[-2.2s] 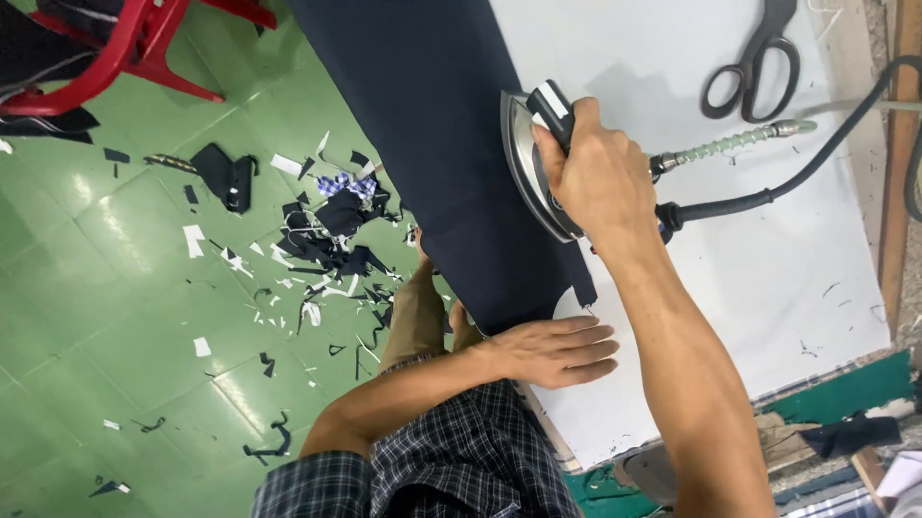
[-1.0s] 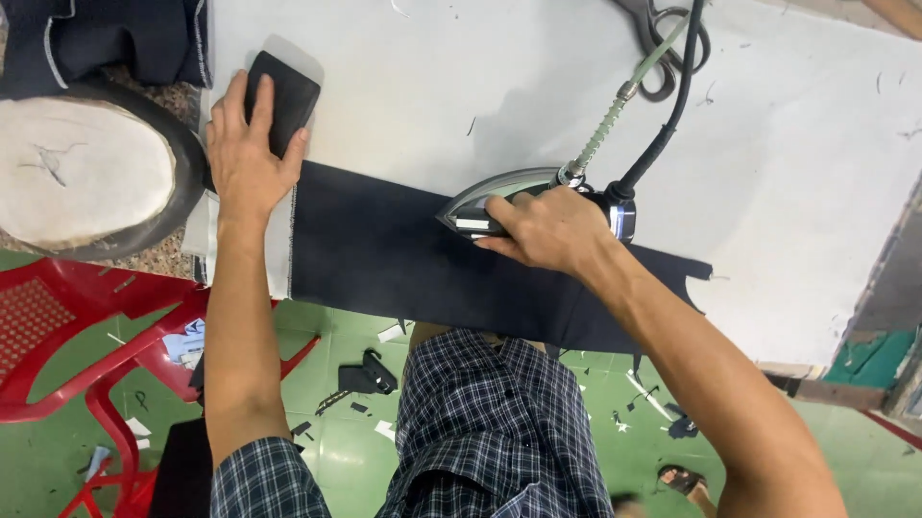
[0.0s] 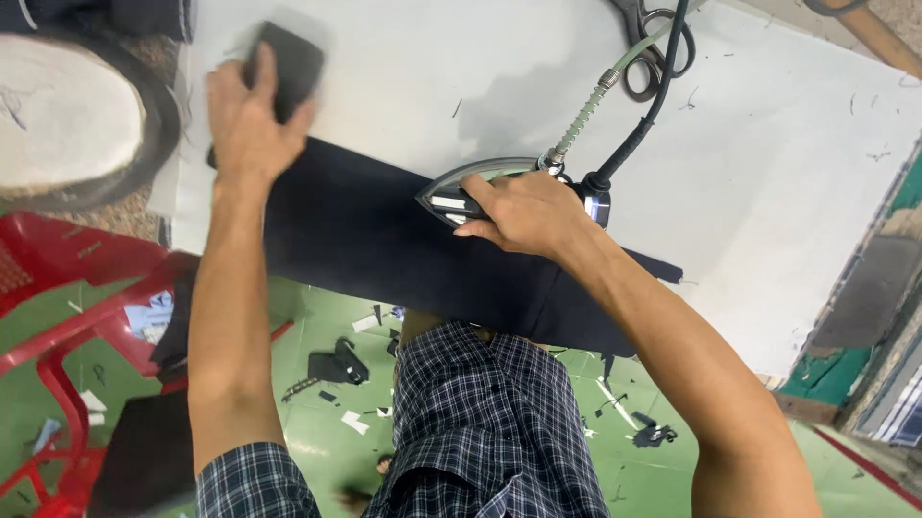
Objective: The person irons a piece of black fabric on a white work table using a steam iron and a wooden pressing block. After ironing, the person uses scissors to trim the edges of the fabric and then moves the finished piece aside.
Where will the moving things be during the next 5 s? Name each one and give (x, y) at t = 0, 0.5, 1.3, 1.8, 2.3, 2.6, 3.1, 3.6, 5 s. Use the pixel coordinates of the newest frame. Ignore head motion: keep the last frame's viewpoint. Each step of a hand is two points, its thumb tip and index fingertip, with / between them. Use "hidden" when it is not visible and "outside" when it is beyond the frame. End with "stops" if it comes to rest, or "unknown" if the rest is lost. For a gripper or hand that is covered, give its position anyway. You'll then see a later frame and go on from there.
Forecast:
steam iron: (513, 199) (535, 194) (567, 241) (560, 240) (546, 219) (526, 205) (526, 205) (527, 202) (424, 125)
black fabric garment panel: (432, 248) (432, 248) (375, 215) (362, 223) (361, 209) (358, 222) (369, 222) (370, 215) (333, 174)
dark rectangular pressing block: (274, 83) (244, 53) stops
left hand: (310, 101)/(264, 44) (388, 191)/(379, 163) (530, 294)/(518, 288) (528, 295)/(517, 289) (530, 298)/(518, 289) (529, 301)/(516, 290) (530, 302)/(516, 290) (530, 301)/(517, 288) (566, 267)/(537, 217)
right hand: (459, 230)/(478, 189) (486, 200)/(508, 178) (520, 229)/(542, 219) (522, 233)/(544, 216) (502, 214)/(524, 195) (486, 197)/(508, 180) (480, 198)/(509, 181) (479, 196)/(509, 176) (389, 124)/(412, 95)

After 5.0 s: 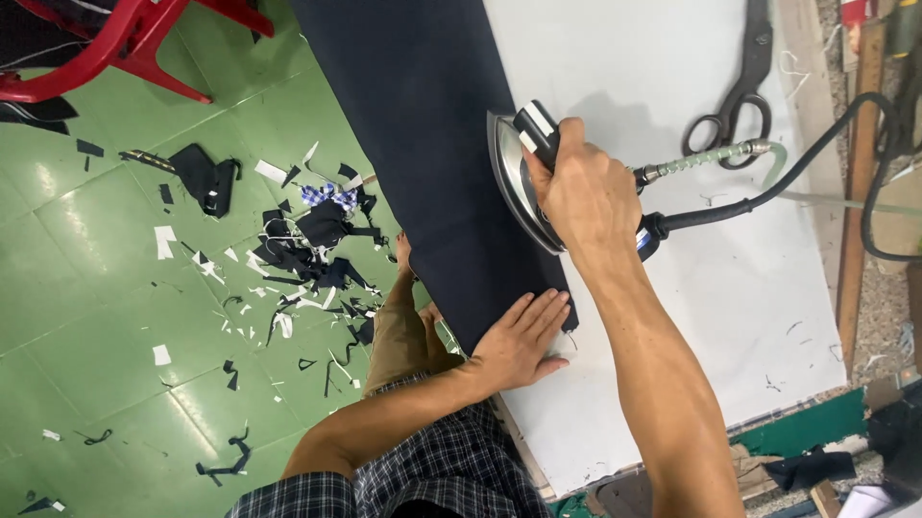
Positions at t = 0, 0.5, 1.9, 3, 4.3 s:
steam iron: (559, 181) (546, 136) (587, 300) (667, 270) (785, 398)
black fabric garment panel: (432, 158) (434, 150) (454, 215) (475, 242) (475, 242)
dark rectangular pressing block: hidden hidden outside outside (675, 303)
left hand: (568, 364)/(568, 307) (568, 357)/(568, 304) (486, 392)/(494, 374) outside (614, 297)/(689, 297)
right hand: (530, 159)/(566, 149) (515, 94)/(563, 91) (580, 296)/(606, 299) (676, 238)/(712, 263) (879, 420)/(887, 466)

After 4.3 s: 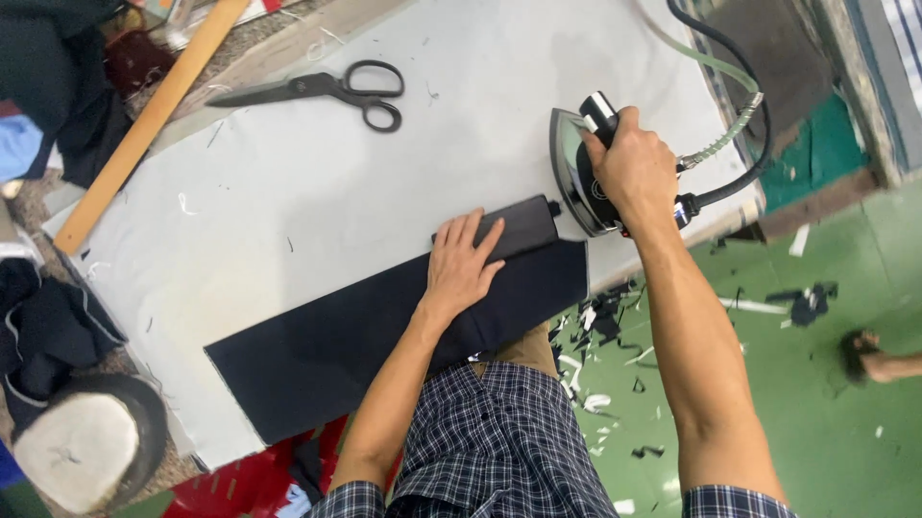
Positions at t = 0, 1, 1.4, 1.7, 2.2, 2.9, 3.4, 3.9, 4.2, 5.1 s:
steam iron: (605, 170) (609, 220) (610, 221) (610, 221) (610, 221) (610, 221) (597, 218) (579, 303) (520, 334) (429, 381)
black fabric garment panel: (389, 331) (389, 331) (389, 331) (357, 350) (379, 362) (349, 345) stops
dark rectangular pressing block: (504, 230) (360, 316) (313, 272) (297, 252) stops
left hand: (503, 262)/(504, 222) (357, 343)/(363, 297) (313, 295)/(307, 262) (307, 318)/(294, 301) (280, 331)/(271, 331) (293, 333)/(270, 311) (517, 364)/(492, 328) (454, 411)/(449, 396) (326, 430)/(362, 412) (354, 428)/(359, 423)
right hand: (587, 140)/(624, 135) (585, 196)/(604, 175) (526, 318)/(527, 301) (511, 320)/(513, 300) (508, 326)/(519, 317) (566, 216)/(570, 202) (591, 193)/(604, 179) (561, 282)/(578, 271) (507, 319)/(520, 293) (408, 412)/(410, 383)

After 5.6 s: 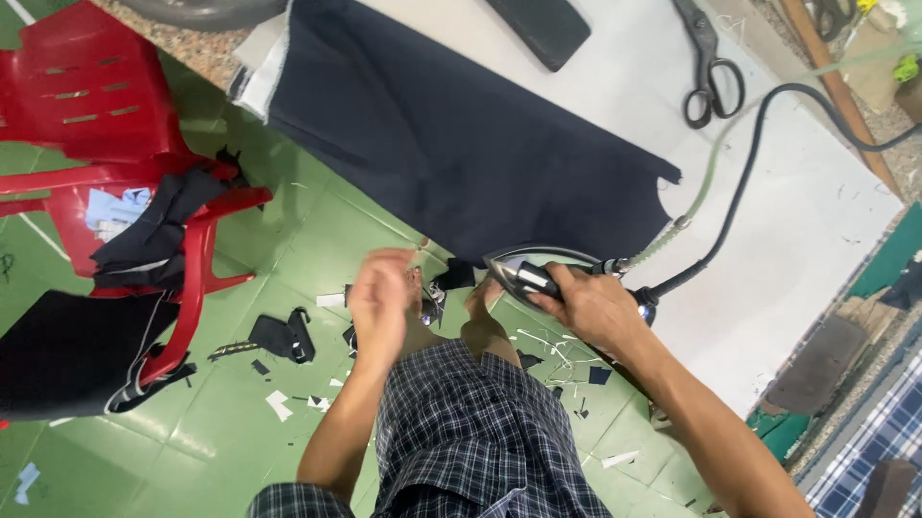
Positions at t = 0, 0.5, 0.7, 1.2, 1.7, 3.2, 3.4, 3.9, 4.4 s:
steam iron: (562, 285) (555, 288) (564, 298) (599, 315) (600, 317) (664, 281) (651, 286) stops
large black tailor's scissors: (706, 60) (706, 60) (706, 60) (706, 60) (706, 60) (706, 60) (706, 60) (690, 52) outside
left hand: (396, 274)/(411, 273) outside outside/(615, 501) (392, 338)/(417, 355) (401, 339)/(422, 356) (575, 80)/(596, 41) (609, 63)/(630, 35) (674, 34)/(698, 24) (563, 55)/(593, 4)
right hand: (538, 302)/(549, 273) (542, 303)/(549, 266) (544, 307)/(559, 279) (572, 317)/(586, 291) (573, 320)/(587, 291) (698, 249)/(693, 276) (692, 257)/(683, 284) (695, 257)/(682, 284) (699, 258)/(688, 284)

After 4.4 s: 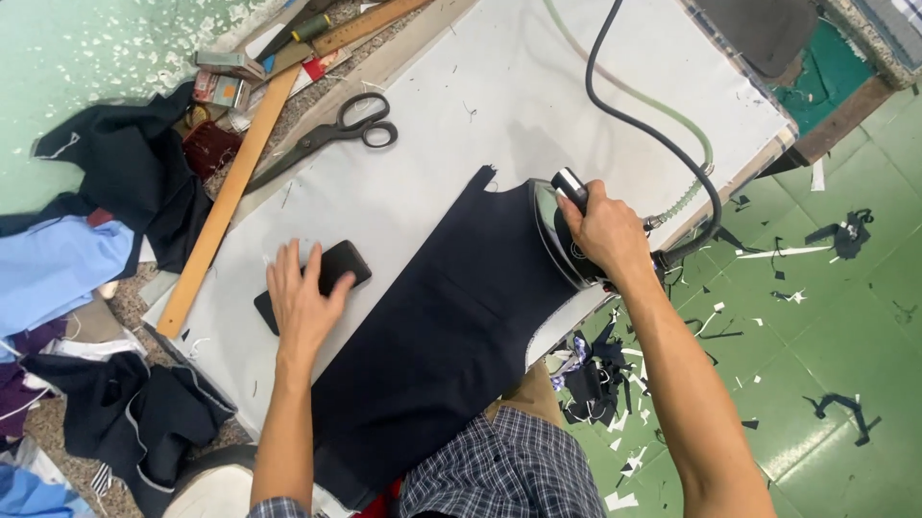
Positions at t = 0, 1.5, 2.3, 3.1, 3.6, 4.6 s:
steam iron: (576, 233) (571, 249) (547, 254) (543, 199) (678, 152) (643, 99)
dark rectangular pressing block: (313, 288) (407, 253) (406, 251) (411, 243) (522, 242) (491, 116)
left hand: (352, 276)/(319, 244) (431, 266)/(414, 240) (431, 264)/(410, 240) (435, 265)/(412, 235) (529, 269)/(533, 229) (386, 299)/(367, 286)
right hand: (560, 203)/(587, 205) (556, 211)/(589, 210) (525, 239)/(553, 221) (522, 176)/(550, 174) (626, 138)/(652, 133) (621, 44)/(649, 32)

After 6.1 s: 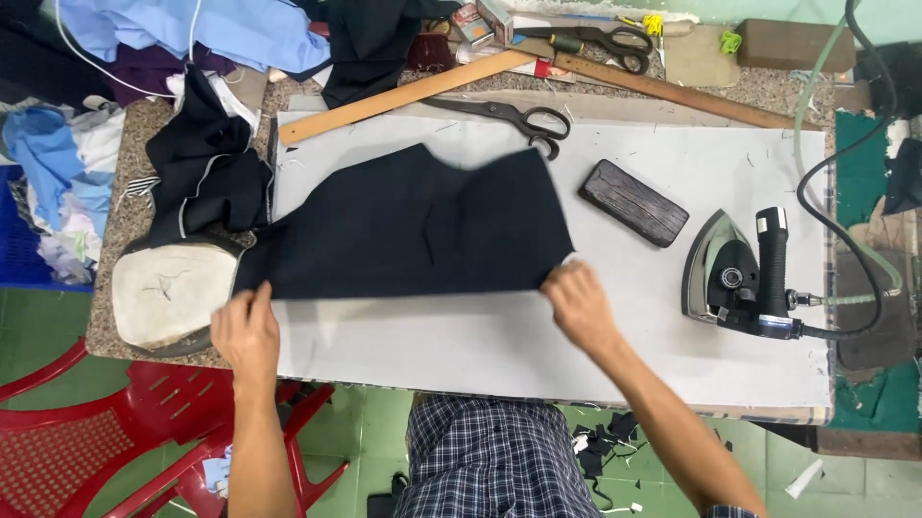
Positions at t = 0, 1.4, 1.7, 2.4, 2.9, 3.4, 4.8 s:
black fabric garment panel: (411, 230) (407, 268) stops
large black tailor's scissors: (510, 117) (556, 205) (569, 368) (517, 417) (519, 419) (512, 415) (510, 405)
left hand: (259, 291)/(268, 285) (471, 319)/(460, 285) (477, 347)/(479, 314) stops
right hand: (546, 289)/(544, 288) (559, 259)/(585, 225) (549, 410)/(548, 400) (503, 463)/(489, 456) (504, 468)/(487, 460) (491, 445)/(487, 444) (488, 431)/(477, 443)

